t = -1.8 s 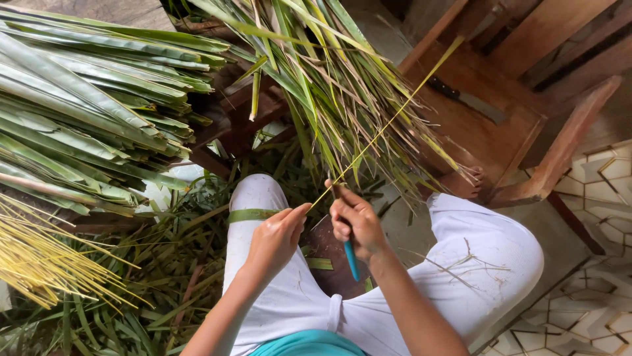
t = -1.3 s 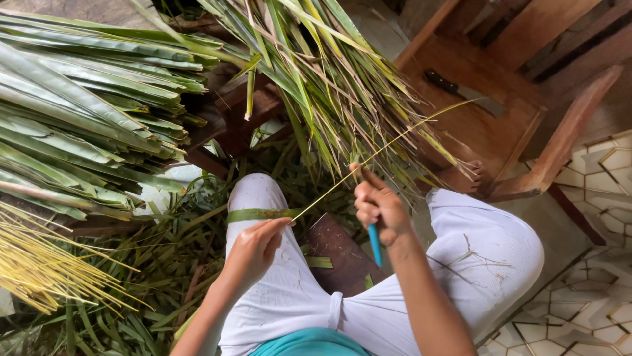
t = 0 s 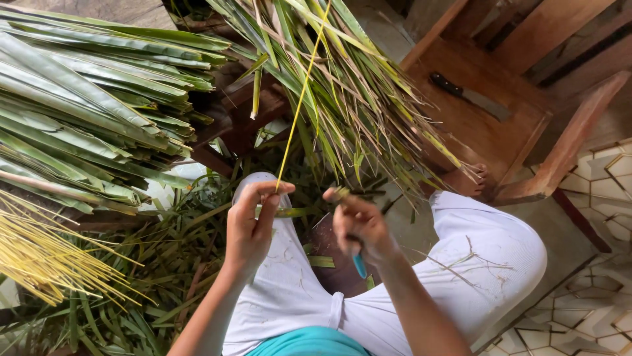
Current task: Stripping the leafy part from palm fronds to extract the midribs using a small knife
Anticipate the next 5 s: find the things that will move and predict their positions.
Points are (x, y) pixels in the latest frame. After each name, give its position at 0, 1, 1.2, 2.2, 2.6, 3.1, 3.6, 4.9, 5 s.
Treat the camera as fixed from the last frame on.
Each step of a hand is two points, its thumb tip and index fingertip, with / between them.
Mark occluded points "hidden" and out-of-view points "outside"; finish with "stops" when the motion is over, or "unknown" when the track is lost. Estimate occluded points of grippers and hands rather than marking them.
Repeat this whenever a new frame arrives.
small knife with blue handle: (354, 249) (335, 239) (331, 242) (331, 247) (348, 234) (357, 226) (378, 211) (382, 208) (377, 214)
palm leaflet with thin yellow midrib: (288, 143) (278, 231) (249, 250) (295, 219) (301, 229) (288, 251) (277, 243) (286, 252) (285, 244)
left hand: (277, 195)/(289, 190) (337, 277)/(336, 275) (309, 220)/(313, 196) (294, 229)/(299, 209) (289, 248)/(295, 231) (268, 279)/(276, 255) (263, 263)/(268, 248) (269, 279)/(274, 264) (269, 269)/(275, 254)
right hand: (339, 218)/(331, 188) (325, 214)/(320, 192) (319, 217)/(318, 197) (316, 226)/(306, 205) (335, 202)/(330, 195) (347, 192)/(344, 180) (376, 175)/(375, 172) (381, 173)/(379, 156) (374, 179)/(374, 159)

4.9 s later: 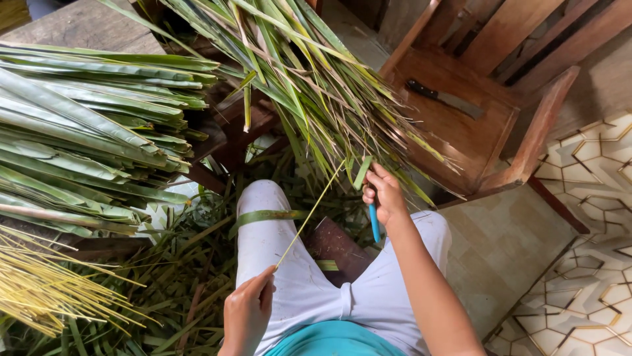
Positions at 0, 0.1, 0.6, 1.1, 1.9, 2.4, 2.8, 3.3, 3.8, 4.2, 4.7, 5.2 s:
small knife with blue handle: (371, 208) (367, 214) (360, 232) (348, 251) (374, 216) (334, 268) (360, 237) (337, 260) (364, 234) (347, 244) (355, 238) (352, 247)
palm leaflet with thin yellow midrib: (283, 257) (283, 250) (294, 253) (293, 235) (292, 253) (298, 231) (300, 251) (300, 236) (292, 260) (304, 234) (286, 237) (299, 238)
left hand: (269, 285)/(273, 269) (269, 275)/(273, 259) (276, 278)/(284, 261) (281, 260)/(289, 250) (276, 279)/(282, 268) (288, 251)/(291, 240) (286, 276)/(295, 267) (290, 259)/(299, 248) (277, 288)/(285, 275) (295, 258)/(305, 246) (280, 256)/(287, 244) (289, 257)/(296, 247)
right hand: (368, 174)/(364, 159) (362, 180)/(360, 162) (350, 197)/(341, 178) (332, 222)/(323, 192) (368, 179)/(362, 161) (313, 239)/(299, 220) (344, 202)/(331, 183) (316, 235)/(304, 213) (347, 199)/(333, 182) (330, 210)/(318, 191) (339, 199)/(327, 180) (336, 208)/(325, 193)

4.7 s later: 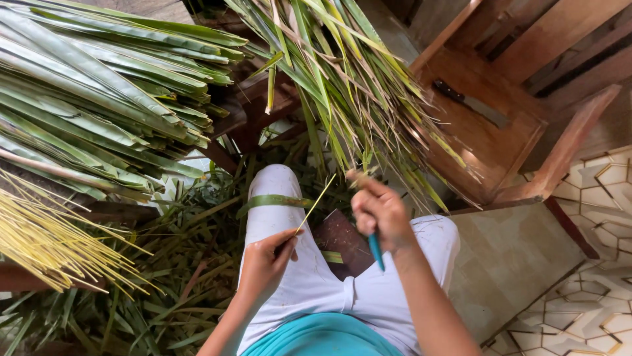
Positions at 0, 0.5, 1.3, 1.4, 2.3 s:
small knife with blue handle: (371, 233) (367, 242) (361, 242) (368, 233) (392, 228)
palm leaflet with thin yellow midrib: (301, 224) (315, 227) (309, 236) (309, 240) (317, 243)
left hand: (293, 243)/(302, 231) (303, 244)/(311, 235) (296, 255)/(305, 248) (294, 260)/(305, 253) (308, 258)/(316, 252)
right hand: (360, 192)/(350, 172) (355, 201)/(345, 184) (349, 206)/(338, 189) (362, 195)/(354, 179) (385, 184)/(376, 169)

